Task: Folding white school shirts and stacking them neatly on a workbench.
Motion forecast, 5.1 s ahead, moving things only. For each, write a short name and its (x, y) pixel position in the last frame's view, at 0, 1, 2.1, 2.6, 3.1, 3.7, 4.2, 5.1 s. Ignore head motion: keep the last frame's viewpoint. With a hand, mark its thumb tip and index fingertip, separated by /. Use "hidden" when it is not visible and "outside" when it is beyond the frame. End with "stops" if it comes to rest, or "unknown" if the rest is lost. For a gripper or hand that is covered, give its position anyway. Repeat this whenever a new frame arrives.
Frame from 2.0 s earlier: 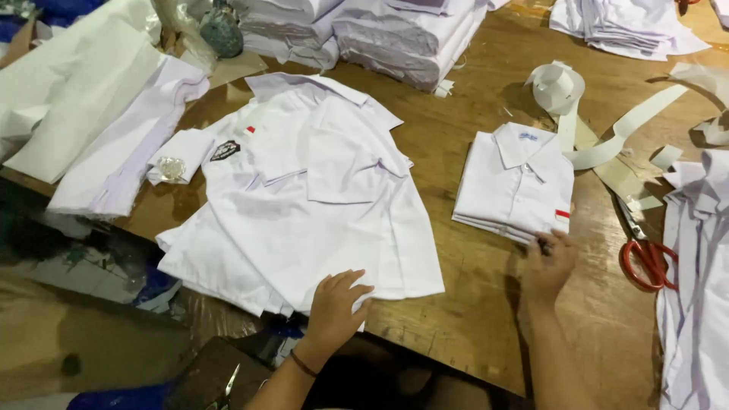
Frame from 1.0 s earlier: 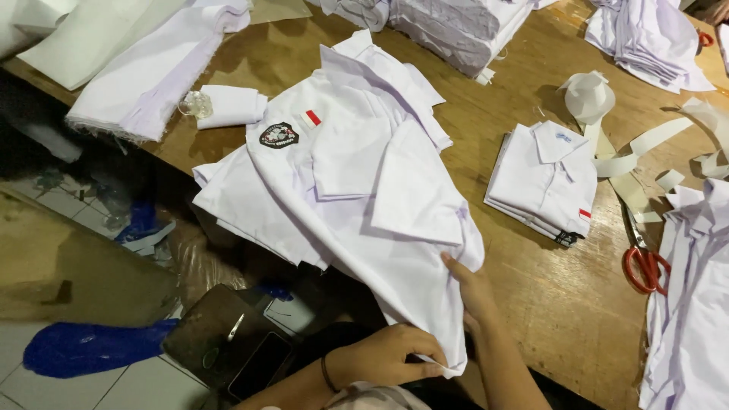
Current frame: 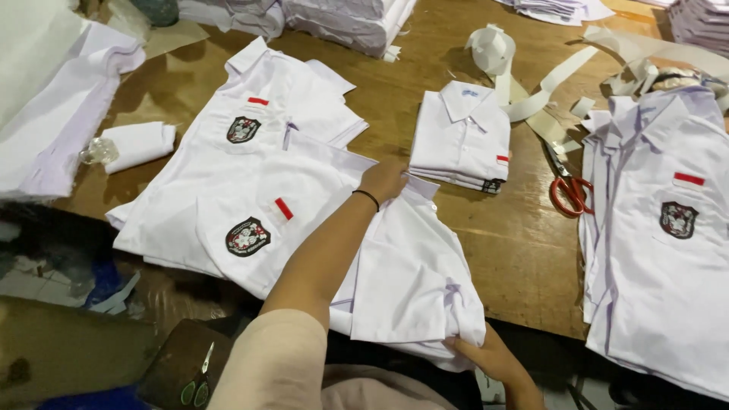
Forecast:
white short-sleeved school shirt: (374, 248) (473, 198) (444, 258) (443, 242) (439, 238) (440, 230) (448, 224) (453, 223)
left hand: (404, 176)/(406, 180) (264, 107)/(268, 118) (266, 242)/(273, 243) (280, 215)/(274, 221) (307, 228)/(299, 216) (329, 182)/(312, 170) (333, 157)/(318, 135) (304, 171)/(297, 174)
right hand: (447, 339)/(454, 305) (667, 348)/(675, 352) (613, 331)/(623, 321) (611, 279)/(618, 277) (564, 256)/(568, 254) (534, 207)/(537, 208) (570, 210)/(580, 202) (602, 277)/(605, 281)

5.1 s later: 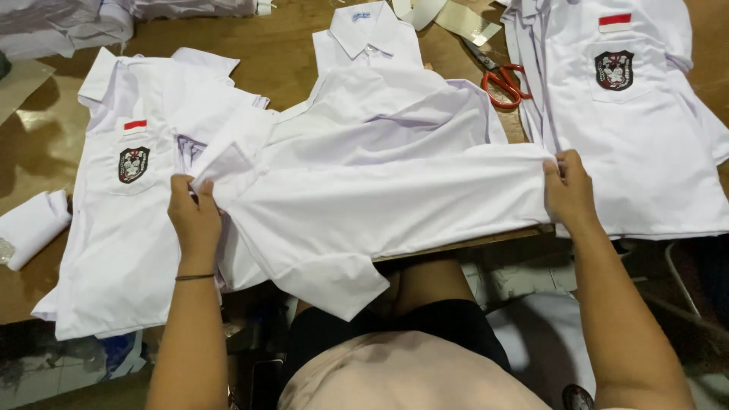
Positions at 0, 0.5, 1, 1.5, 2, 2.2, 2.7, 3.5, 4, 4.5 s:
white short-sleeved school shirt: (382, 171) (377, 161) (380, 162) (376, 163) (377, 164) (377, 163) (371, 159) (374, 165) stops
left hand: (204, 182)/(198, 188) (247, 214)/(206, 195) (259, 246)/(254, 235) (246, 252)/(255, 248) (245, 254)/(252, 247) (248, 255)/(247, 245) (296, 241)/(290, 224) (296, 242)/(289, 224) (295, 243)/(289, 226) (244, 220)/(241, 206)
right hand: (549, 163)/(554, 165) (528, 177)/(540, 183) (536, 181)/(540, 188) (527, 217)/(521, 219) (533, 204)/(534, 183) (527, 193)/(529, 174) (513, 162)/(508, 143) (503, 159)/(503, 152) (518, 150)/(529, 149) (507, 147)/(517, 151)

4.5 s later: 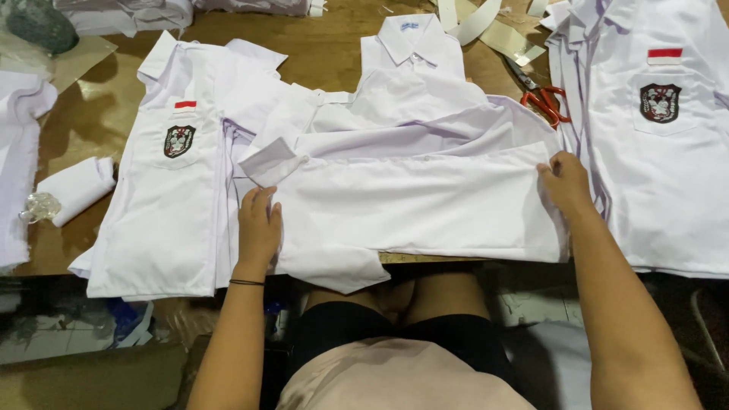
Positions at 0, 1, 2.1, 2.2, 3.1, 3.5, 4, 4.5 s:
left hand: (277, 204)/(275, 191) (281, 183)/(269, 175) (366, 257)/(370, 236) (365, 258)/(370, 237) (403, 210)/(401, 185) (362, 163)/(362, 160) (360, 169)/(354, 168) (413, 203)/(408, 178)
right hand: (542, 166)/(551, 171) (561, 165)/(566, 170) (539, 253)/(533, 252) (557, 253)/(541, 254) (423, 206)/(433, 182) (464, 205)/(475, 183) (464, 206)/(475, 185) (467, 200)/(474, 184)

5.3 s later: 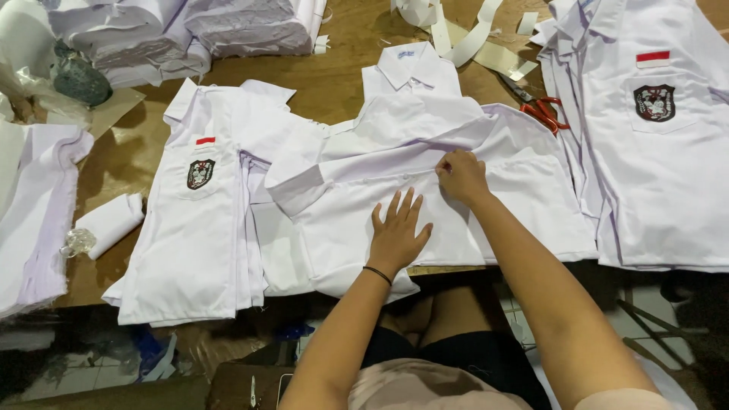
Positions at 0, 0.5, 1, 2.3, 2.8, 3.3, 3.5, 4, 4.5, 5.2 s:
left hand: (431, 225)/(420, 199) (418, 222)/(417, 197) (361, 216)/(349, 196) stops
right hand: (441, 172)/(440, 171) (419, 217)/(423, 194) (524, 199)/(540, 178) (494, 192)/(513, 171) (381, 223)/(386, 198) (520, 198)/(536, 179) (483, 196)/(496, 174) (393, 225)/(395, 200) (521, 199)/(538, 179) (386, 223)/(392, 197)

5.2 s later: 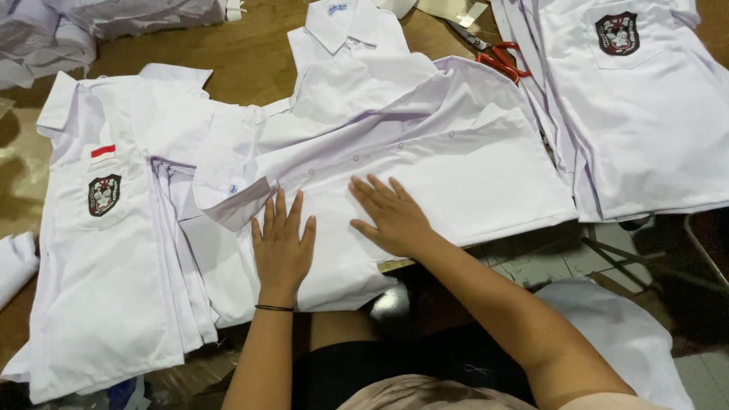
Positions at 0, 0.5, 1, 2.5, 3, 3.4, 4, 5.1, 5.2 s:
right hand: (349, 223)/(351, 190) (488, 167)/(503, 140) (331, 232)/(333, 195) (493, 170)/(504, 139) (491, 169)/(501, 139) (491, 169)/(501, 138) (492, 170)/(501, 139) (374, 189)/(378, 160) (377, 188)/(380, 160)

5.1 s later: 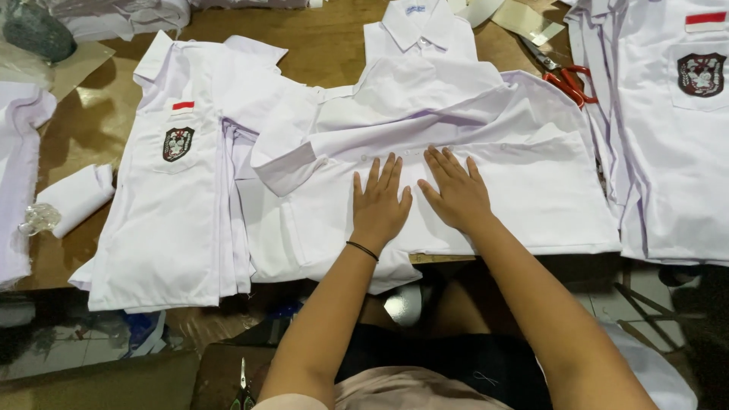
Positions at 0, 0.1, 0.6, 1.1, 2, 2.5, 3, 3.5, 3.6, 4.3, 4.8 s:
left hand: (408, 188)/(399, 161) (406, 188)/(392, 160) (402, 189)/(387, 160) (401, 187)/(386, 160) (402, 189)/(387, 161) (402, 189)/(387, 162) (403, 189)/(388, 162) (401, 188)/(386, 161) (402, 189)/(387, 162) (404, 190)/(389, 163) (378, 218)/(369, 190)
right hand: (418, 181)/(426, 156) (421, 180)/(428, 155) (402, 186)/(410, 158) (421, 182)/(430, 152) (460, 175)/(473, 152) (466, 172)/(476, 151) (418, 165)/(414, 156) (449, 166)/(447, 154) (478, 163)/(476, 149) (539, 157)/(559, 139) (482, 207)/(484, 180)

